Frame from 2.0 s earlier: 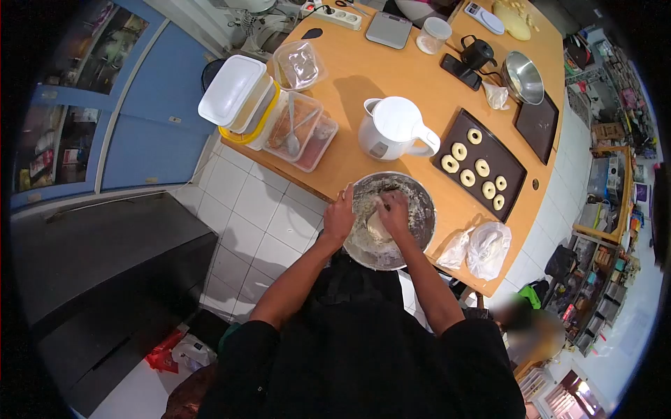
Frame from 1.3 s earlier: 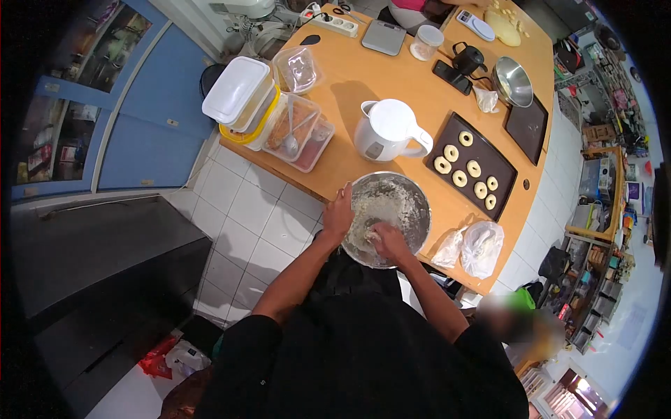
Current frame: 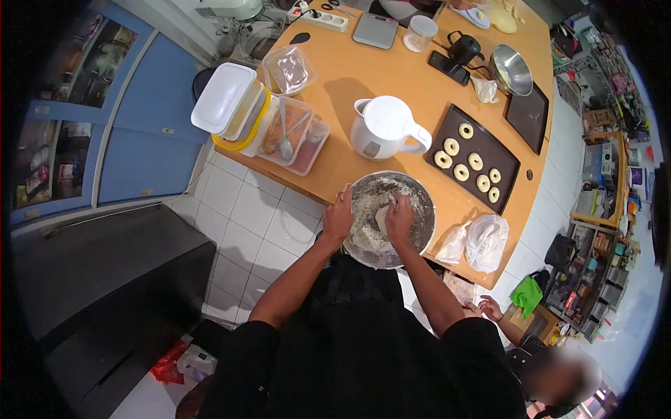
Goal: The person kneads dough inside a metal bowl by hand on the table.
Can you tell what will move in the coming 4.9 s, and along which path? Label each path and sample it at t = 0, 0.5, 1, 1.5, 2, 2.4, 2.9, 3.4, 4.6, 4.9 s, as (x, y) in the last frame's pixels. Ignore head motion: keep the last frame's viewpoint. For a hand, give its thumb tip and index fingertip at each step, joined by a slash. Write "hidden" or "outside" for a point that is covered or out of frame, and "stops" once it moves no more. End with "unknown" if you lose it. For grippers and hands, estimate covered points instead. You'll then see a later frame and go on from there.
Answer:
lump of pale dough: (386, 217) (383, 218) (379, 219) (373, 224) (381, 224) (385, 223) (401, 234) (397, 213) (390, 229) (392, 223)
left hand: (346, 207)/(346, 183) (346, 201)/(345, 180) (348, 204)/(347, 178) (339, 207)/(337, 179) (375, 239)/(383, 210) (374, 231)/(379, 210) (403, 246)/(397, 227) (400, 207)/(391, 192) (397, 232)/(392, 224) (397, 213)/(397, 201)
right hand: (391, 201)/(394, 200) (382, 240)/(380, 222) (381, 230)/(382, 209) (377, 239)/(375, 218) (409, 229)/(411, 210) (424, 224)/(431, 211) (429, 225)/(436, 212) (429, 225)/(434, 214) stops

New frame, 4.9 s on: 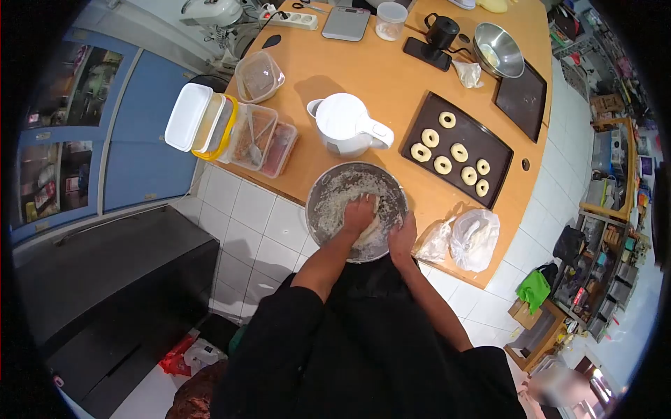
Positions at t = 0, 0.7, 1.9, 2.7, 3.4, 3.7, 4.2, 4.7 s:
lump of pale dough: (367, 221) (368, 218) (363, 198) (373, 230) (363, 236) (372, 219) (357, 203) (351, 209)
left hand: (372, 210)/(371, 198) (366, 224)/(376, 204) (363, 189)/(353, 176) (381, 232)/(379, 214) (370, 246)/(372, 221) (380, 223)/(374, 194) (359, 193)/(348, 174) (366, 217)/(367, 188)

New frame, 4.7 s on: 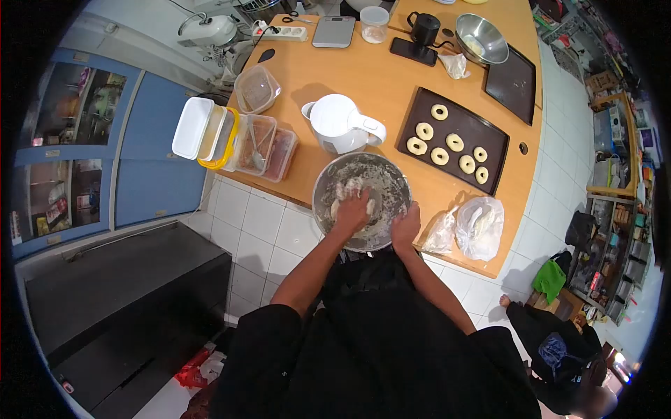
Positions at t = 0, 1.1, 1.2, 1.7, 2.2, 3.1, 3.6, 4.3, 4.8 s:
large floury metal mixing bowl: (362, 202) (360, 206) (360, 207) (362, 200) (362, 208) (362, 216) (360, 213) (371, 222) (368, 218)
lump of pale dough: (353, 206) (366, 217) (366, 214) (365, 198) (367, 205) (360, 233) (368, 219) (382, 218) (373, 233)
left hand: (369, 212)/(367, 185) (373, 221)/(369, 209) (372, 214)/(368, 203) (366, 193)/(358, 184) (370, 206)/(367, 189) (359, 248)/(367, 224) (365, 220)/(355, 212) (378, 231)/(385, 202) (375, 239)/(374, 223)
right hand: (403, 212)/(410, 205) (401, 213)/(408, 206) (400, 214)/(407, 208) (403, 217)/(409, 211) (402, 223)/(409, 217) (406, 219)/(412, 212) (401, 229)/(413, 215) (414, 218)/(419, 205) (412, 216)/(416, 207)

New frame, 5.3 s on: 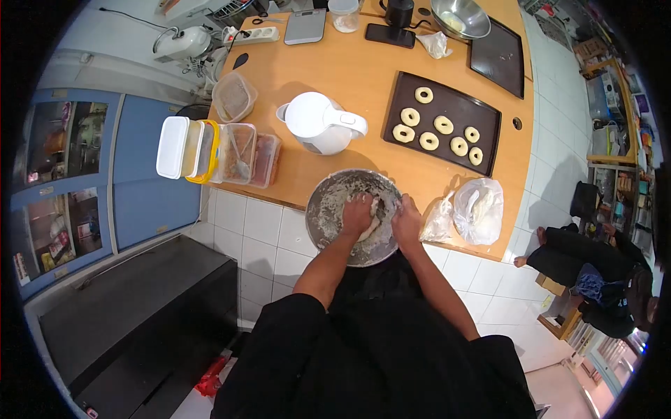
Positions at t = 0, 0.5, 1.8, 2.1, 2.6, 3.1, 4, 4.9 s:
lump of pale dough: (368, 220) (367, 207) (366, 208) (364, 202) (363, 231) (362, 228) (367, 209) (358, 229)
left hand: (371, 212)/(368, 197) (371, 206)/(370, 187) (368, 194)/(359, 180) (369, 193)/(361, 172) (364, 247)/(369, 222) (362, 235)/(366, 215) (372, 194)/(365, 175) (348, 238)/(359, 218)

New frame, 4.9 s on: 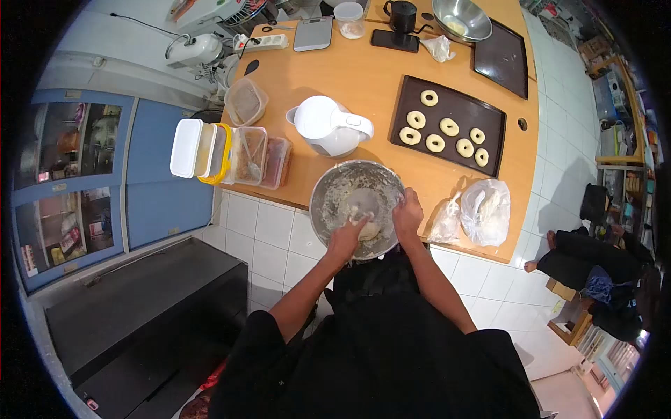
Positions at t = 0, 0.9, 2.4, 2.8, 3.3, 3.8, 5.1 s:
lump of pale dough: (366, 229) (372, 226) (377, 222) (376, 221) (375, 232) (361, 217) (368, 214)
left hand: (356, 238)/(366, 219) (376, 232)/(373, 209) (378, 236)/(377, 212) (375, 227)/(374, 201) (377, 239)/(377, 218) (362, 227)/(362, 207) (383, 202)/(380, 184)

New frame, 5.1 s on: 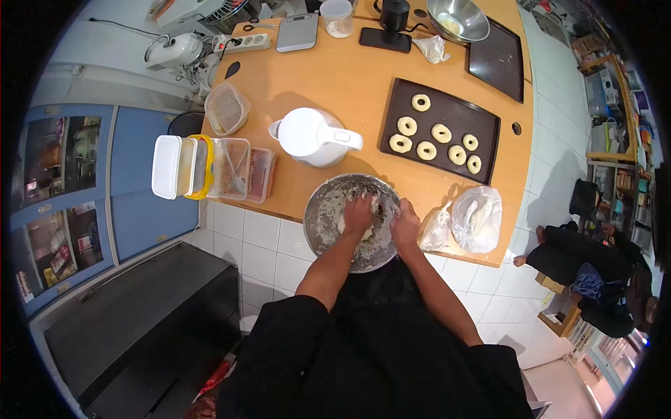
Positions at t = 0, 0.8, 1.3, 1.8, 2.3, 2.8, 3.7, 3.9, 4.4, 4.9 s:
lump of pale dough: (358, 224) (357, 238) (361, 232) (361, 219) (356, 230) (353, 244) (360, 220) (360, 218) (357, 226) (361, 240)
left hand: (373, 211)/(369, 193) (360, 255)/(358, 231) (370, 237)/(363, 227) (364, 203)/(357, 189) (369, 235)/(366, 208) (350, 252)/(355, 236) (362, 202)/(354, 189) (364, 212)/(359, 192) (363, 230)/(357, 219) (365, 247)/(359, 225)

